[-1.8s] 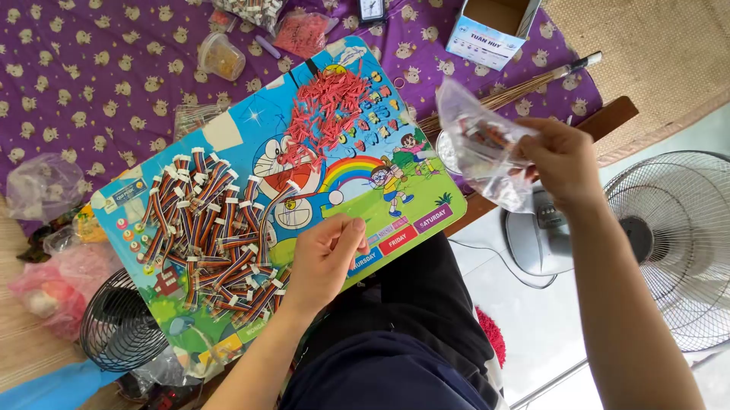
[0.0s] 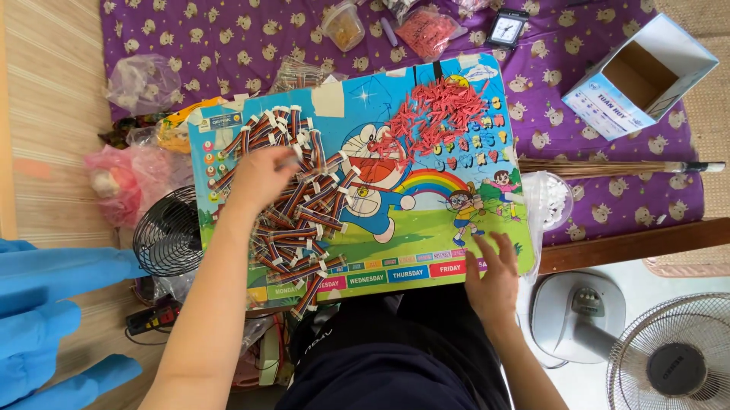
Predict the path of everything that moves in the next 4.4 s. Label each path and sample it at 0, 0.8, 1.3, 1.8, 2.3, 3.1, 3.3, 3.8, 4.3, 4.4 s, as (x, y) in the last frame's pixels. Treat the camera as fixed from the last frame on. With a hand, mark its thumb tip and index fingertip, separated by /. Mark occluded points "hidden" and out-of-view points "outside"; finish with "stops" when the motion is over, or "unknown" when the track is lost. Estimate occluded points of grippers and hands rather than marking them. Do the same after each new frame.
ribbon cable with white connector: (285, 163) (296, 136) (362, 171) (381, 189) (403, 210) (397, 219) (395, 231) (392, 237) stops
ribbon cable with white connector: hidden hidden hidden (391, 234) (388, 245) (401, 236) (402, 236) (406, 237) stops
left hand: (295, 167)/(295, 158) (305, 138)/(302, 130) (363, 183)/(363, 186) (375, 163)/(369, 159) (401, 215)/(400, 209) (407, 230)/(411, 218) (406, 240)/(411, 226) (402, 244)/(412, 231) stops

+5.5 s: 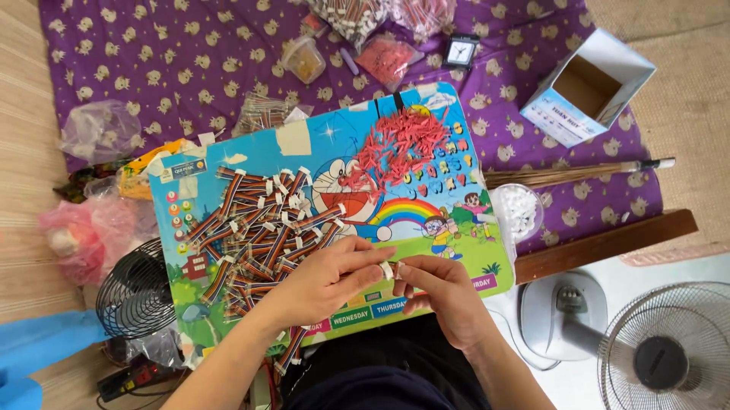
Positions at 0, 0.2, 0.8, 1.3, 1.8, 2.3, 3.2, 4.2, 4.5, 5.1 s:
ribbon cable with white connector: (379, 270) (366, 258) (370, 286) (379, 286) (316, 218) (318, 204) (287, 304) (355, 249) (380, 228) (375, 244)
ribbon cable with white connector: (396, 273) (382, 271) (387, 279) (393, 282) (407, 254) (410, 240) stops
ribbon cable with white connector: hidden hidden hidden hidden hidden hidden (317, 304) (369, 246) (387, 243) (372, 271)
left hand: (380, 276)/(397, 252) (371, 263)/(383, 261) (375, 286)/(386, 264) (387, 287)/(392, 276) (334, 231)/(328, 222) (322, 214)/(317, 202) (291, 316)/(289, 313) (377, 204)/(372, 196) (393, 241)/(393, 227) (391, 247)/(397, 244)
right hand: (397, 268)/(390, 280) (397, 269)/(389, 276) (386, 281)/(380, 279) (393, 283)/(384, 279) (428, 262)/(433, 261) (501, 321)/(486, 352) (344, 302)/(340, 285) (397, 240)/(392, 238) (396, 236)/(390, 235) (400, 248)/(389, 248)

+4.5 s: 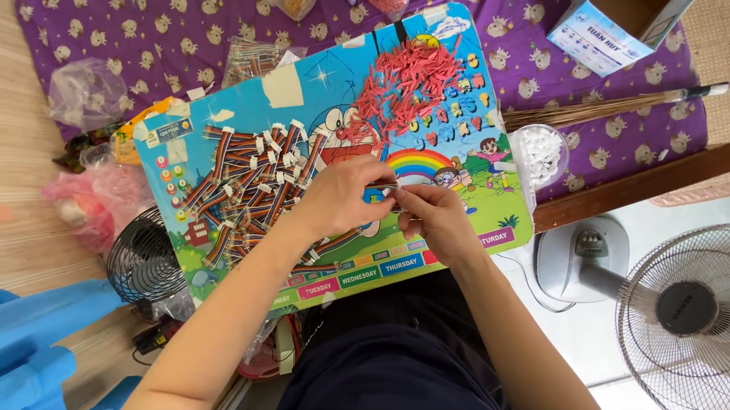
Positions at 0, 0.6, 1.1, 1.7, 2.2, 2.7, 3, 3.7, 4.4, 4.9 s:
ribbon cable with white connector: (380, 187) (371, 207) (370, 217) (366, 224) (362, 229) (370, 228) (335, 221) (353, 190) (373, 155) (372, 180)
ribbon cable with white connector: (390, 202) (373, 235) (371, 243) (377, 234) (382, 226) (389, 232) (421, 215) hidden hidden hidden
left hand: (395, 201)/(395, 185) (391, 209)/(397, 206) (390, 222)/(397, 212) (379, 230)/(390, 213) (367, 229)/(382, 216) (379, 229)/(379, 212) (346, 228)/(339, 214) (380, 146)/(373, 143) (387, 165)/(376, 162) (384, 194)/(390, 176)
right hand: (400, 194)/(393, 192) (403, 208)/(391, 208) (401, 217)/(390, 208) (392, 222)/(387, 220) (390, 228)/(382, 225) (397, 228)/(394, 228) (449, 203)/(454, 219) (403, 194)/(394, 186) (394, 177)/(392, 174) (394, 193)/(390, 182)

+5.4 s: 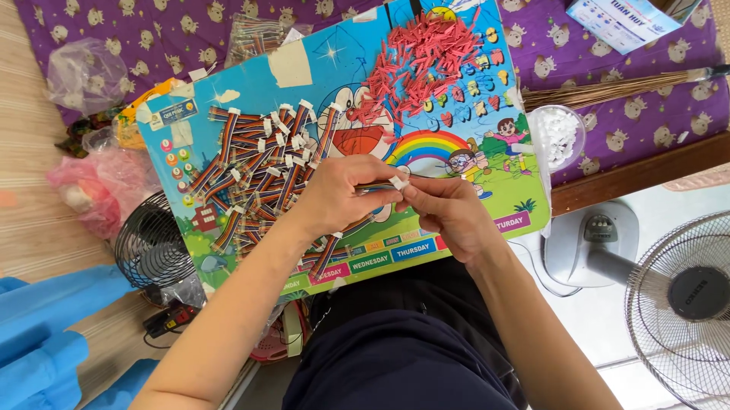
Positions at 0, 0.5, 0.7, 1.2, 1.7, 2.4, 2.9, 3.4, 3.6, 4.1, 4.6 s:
ribbon cable with white connector: (380, 186) (387, 196) (389, 198) (350, 167) (364, 173) (389, 185) (380, 195) (383, 209) (385, 210) (381, 219) (385, 220)
ribbon cable with white connector: (363, 220) (362, 219) (364, 221) (435, 196) stops
ribbon cable with white connector: hidden hidden hidden (373, 182) (388, 191) (389, 214) (387, 208) (389, 215) (388, 218) (401, 217) (400, 218)
left hand: (399, 193)/(403, 177) (396, 199)/(404, 182) (401, 200)/(405, 183) (371, 175)/(366, 168) (385, 137)/(387, 126) (403, 186)/(408, 173) (396, 211)/(398, 191) (397, 215)/(399, 196) (399, 216)/(404, 195) (391, 220)/(402, 202) (397, 223)/(405, 204)
right hand: (401, 188)/(393, 182) (401, 199)/(398, 184) (402, 201)/(399, 189) (428, 194)/(426, 183) (409, 204)/(409, 196) (413, 183)/(396, 189) (406, 207)/(407, 185) (402, 209)/(394, 207) (408, 210)/(400, 206) (405, 214)/(402, 204) (400, 220)/(395, 210)

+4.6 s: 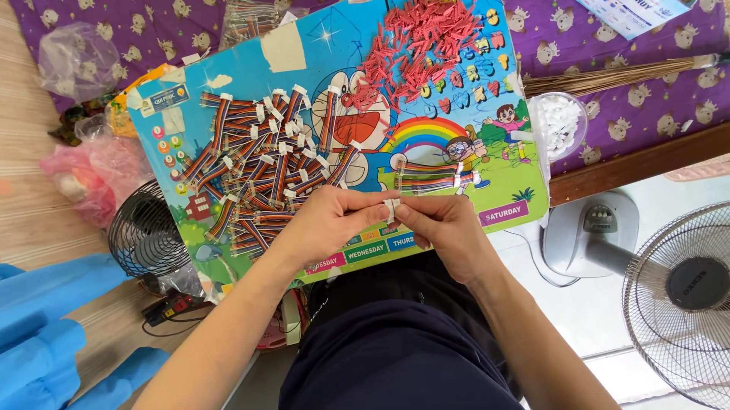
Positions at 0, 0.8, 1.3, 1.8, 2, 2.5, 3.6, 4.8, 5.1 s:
ribbon cable with white connector: (380, 208) (346, 152) hidden hidden hidden (388, 183) (383, 209) (353, 126) (388, 121)
ribbon cable with white connector: (396, 206) (426, 197) stops
ribbon cable with white connector: hidden hidden (387, 182) (390, 171) (393, 174) (390, 193) (399, 206) (427, 203) (427, 203)
left hand: (392, 212)/(400, 192) (356, 165)/(350, 160) (392, 133)/(392, 130) (381, 139)/(386, 136) (386, 143)/(390, 136) (394, 198)/(402, 185) (394, 213)/(403, 195) (361, 139)/(359, 131) (391, 137)/(388, 134)
right hand: (396, 209)/(391, 198) (445, 173)/(450, 173) (411, 177)/(408, 166) (407, 167)/(403, 162) (407, 166)/(404, 162) (403, 194)/(396, 189) (399, 212)/(394, 201) (420, 148)/(426, 122) (426, 167)/(423, 158)

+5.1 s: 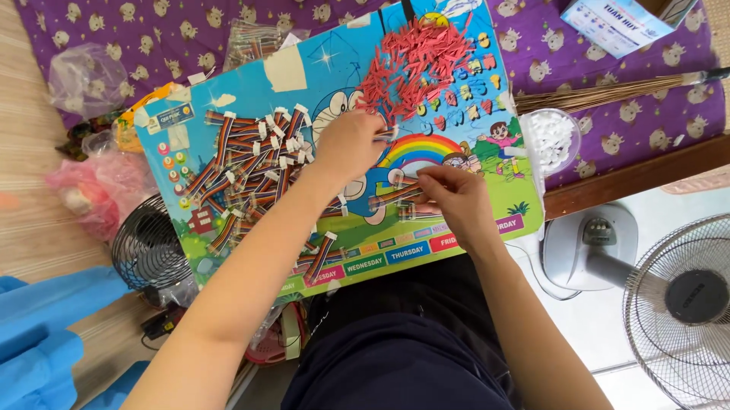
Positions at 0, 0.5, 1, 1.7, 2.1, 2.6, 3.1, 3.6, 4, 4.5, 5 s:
ribbon cable with white connector: (383, 137) (410, 162) (376, 197) (382, 205) (382, 226) (318, 224) (355, 235) (372, 202) (385, 176) (382, 190) (379, 212)
ribbon cable with white connector: (396, 195) (408, 185) (392, 207) (398, 208) (396, 223) (421, 218) (435, 211) hidden hidden hidden hidden
ribbon cable with white connector: hidden hidden hidden hidden hidden hidden hidden (378, 212) (380, 211) (398, 212) (402, 221)
left hand: (386, 153)/(383, 150) (403, 171)/(394, 161) (394, 208)/(401, 192) (391, 214)/(396, 192) (386, 227)/(394, 209) (346, 238)/(335, 227) (360, 239)/(363, 236) (378, 147)/(378, 143) (400, 184)/(408, 174) (397, 211)/(404, 196) (399, 217)/(414, 198)
right hand: (420, 181)/(416, 172) (411, 169)/(407, 166) (405, 201)/(401, 180) (402, 209)/(396, 204) (394, 223)/(389, 214) (442, 215)/(444, 217) (378, 222)/(376, 209) (402, 201)/(400, 196) (402, 194)/(392, 194) (407, 206)/(400, 200) (410, 211)/(400, 211)

